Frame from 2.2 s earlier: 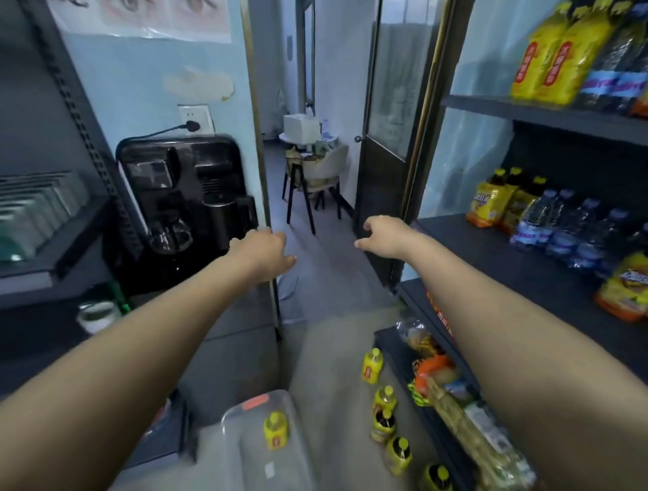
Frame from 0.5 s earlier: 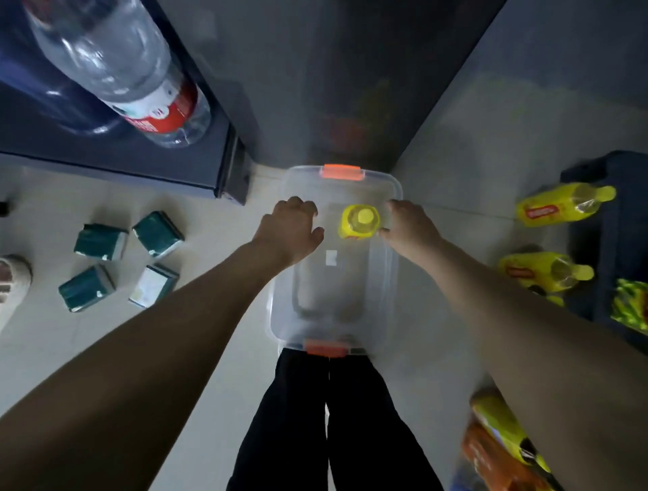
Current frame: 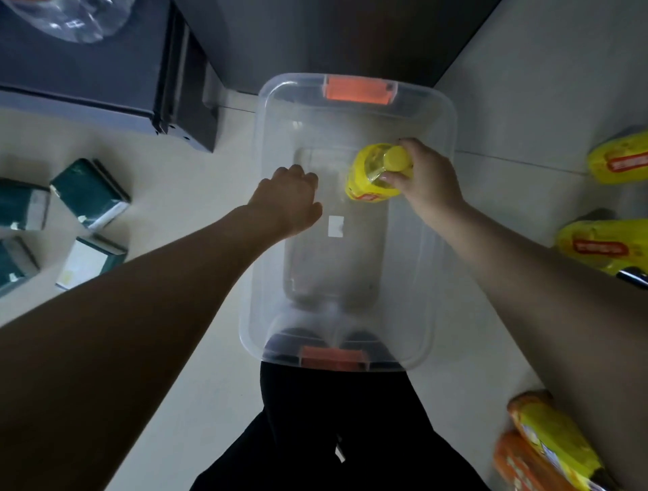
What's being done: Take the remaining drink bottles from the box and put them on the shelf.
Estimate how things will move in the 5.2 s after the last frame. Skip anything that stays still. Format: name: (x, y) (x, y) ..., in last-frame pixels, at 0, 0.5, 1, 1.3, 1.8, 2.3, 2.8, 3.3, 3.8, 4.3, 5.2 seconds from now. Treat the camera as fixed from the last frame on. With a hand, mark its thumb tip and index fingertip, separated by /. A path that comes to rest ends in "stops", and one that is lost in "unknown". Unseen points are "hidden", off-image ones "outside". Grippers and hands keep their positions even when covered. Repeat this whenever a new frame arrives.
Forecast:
yellow pear drink bottle with red label: (375, 173) (391, 174) (519, 73) hidden hidden hidden hidden hidden hidden hidden hidden
left hand: (317, 199)/(308, 184) (339, 196)/(331, 174) (401, 164)/(375, 128) unknown
right hand: (380, 173)/(396, 145) (401, 162)/(415, 141) outside unknown

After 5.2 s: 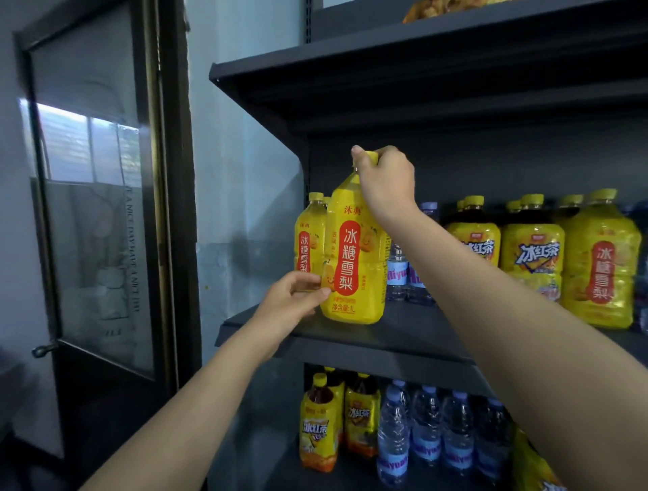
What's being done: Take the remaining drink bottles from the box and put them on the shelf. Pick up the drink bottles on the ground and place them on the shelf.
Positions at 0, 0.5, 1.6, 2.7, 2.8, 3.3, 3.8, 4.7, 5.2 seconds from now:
yellow pear drink bottle with red label: (355, 246) (296, 237) (302, 250) (307, 250) (307, 250) (307, 250) (307, 250) hidden hidden
left hand: (329, 287)/(324, 278) (278, 272)/(274, 265) (291, 285)/(283, 277) (282, 293)/(276, 291) (284, 306)/(278, 305) (281, 456)/(258, 439) outside unknown
right hand: (356, 142)/(363, 163) (294, 157)/(309, 170) (295, 203)/(320, 198) (343, 276)/(355, 262) (359, 290)/(366, 275) (382, 375)/(381, 342) outside unknown

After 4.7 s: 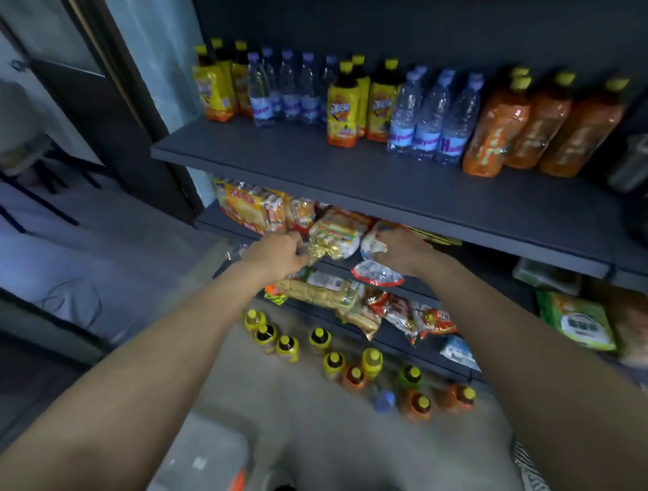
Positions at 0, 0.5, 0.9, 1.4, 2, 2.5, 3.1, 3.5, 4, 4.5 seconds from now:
orange jasmine tea bottle with yellow cap: (416, 406) (416, 406) (416, 406) (416, 406) (416, 402) (417, 404) (441, 396) (492, 354) (639, 285) outside
left hand: (310, 253)/(298, 246) (412, 338)/(398, 332) (418, 368)/(409, 363) (406, 401)/(402, 396) (402, 418)/(400, 413) (407, 420)/(405, 413) (422, 409)/(417, 400) (455, 376)/(449, 360) (562, 326)/(555, 308) outside
right hand: (370, 256)/(379, 242) (463, 346)/(468, 339) (451, 382)/(458, 372) (428, 402)/(437, 393) (412, 401)/(422, 394) (415, 395)/(424, 393) (443, 382)/(450, 380) (504, 323)/(510, 333) outside unknown

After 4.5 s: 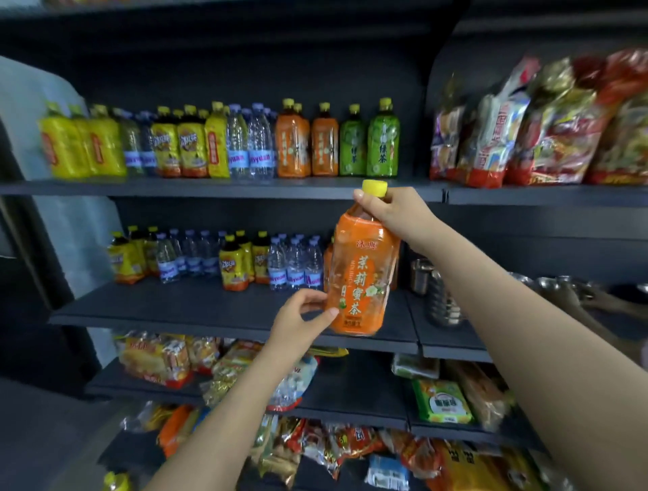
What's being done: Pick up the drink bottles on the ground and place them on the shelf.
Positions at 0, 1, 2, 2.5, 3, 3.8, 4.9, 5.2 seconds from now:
orange jasmine tea bottle with yellow cap: (361, 265) (349, 182) (326, 141) (320, 146) stops
left hand: (337, 308)/(331, 298) (326, 212)/(321, 208) (314, 158)/(310, 151) (308, 164)/(304, 158) (308, 162)/(304, 159) (310, 158)/(308, 162) (302, 171)/(297, 174) (305, 183)/(293, 183)
right hand: (352, 190)/(363, 218) (329, 114)/(346, 136) (309, 91)/(323, 103) (306, 100)/(318, 112) (316, 139)/(330, 129) (318, 140)/(331, 134) (329, 175)/(344, 162) (344, 181)/(360, 171)

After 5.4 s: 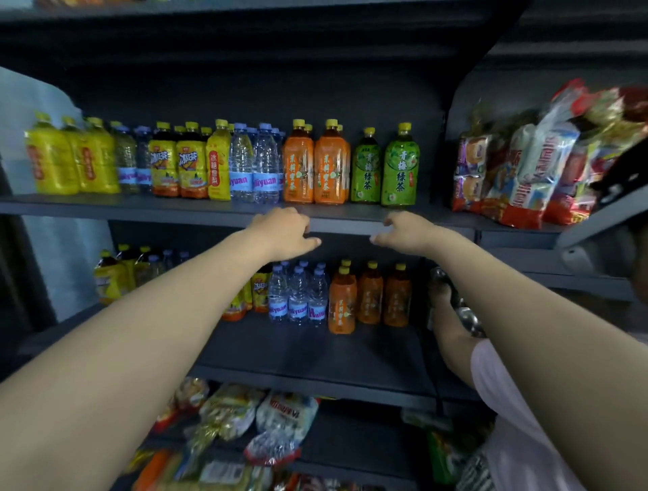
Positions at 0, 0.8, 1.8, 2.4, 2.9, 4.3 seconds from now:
left hand: (323, 238)/(306, 229) (253, 437)/(244, 413) outside outside outside outside
right hand: (367, 236)/(384, 221) (307, 427)/(330, 395) outside outside outside outside

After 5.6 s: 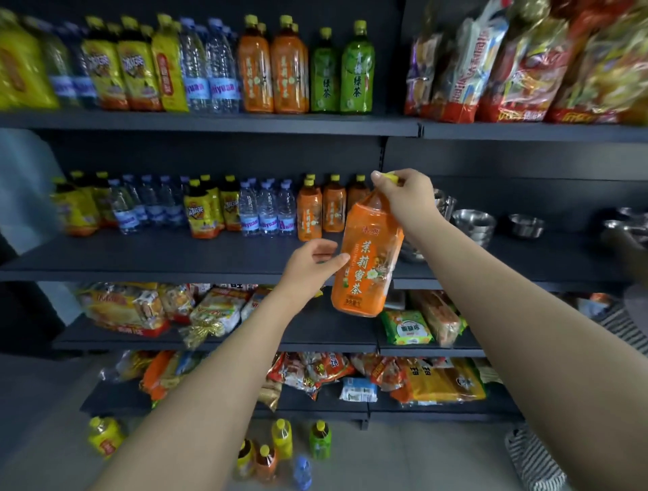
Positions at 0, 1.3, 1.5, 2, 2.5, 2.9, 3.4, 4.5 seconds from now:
orange jasmine tea bottle with yellow cap: (368, 252) (336, 223) (337, 219) (337, 217) (338, 218) (336, 213) (335, 209) (317, 204)
left hand: (346, 253)/(338, 245) (330, 228)/(323, 227) (331, 225)/(325, 227) (333, 222)/(326, 227) (329, 228)/(325, 226) (327, 227)/(324, 226) (325, 227)/(321, 226) (270, 225)/(271, 225)
right hand: (374, 170)/(381, 187) (332, 190)/(336, 191) (333, 188)/(341, 187) (325, 207)/(350, 196) (335, 230)/(346, 221) (335, 225)/(344, 215) (334, 222)/(344, 212) (316, 237)/(329, 225)

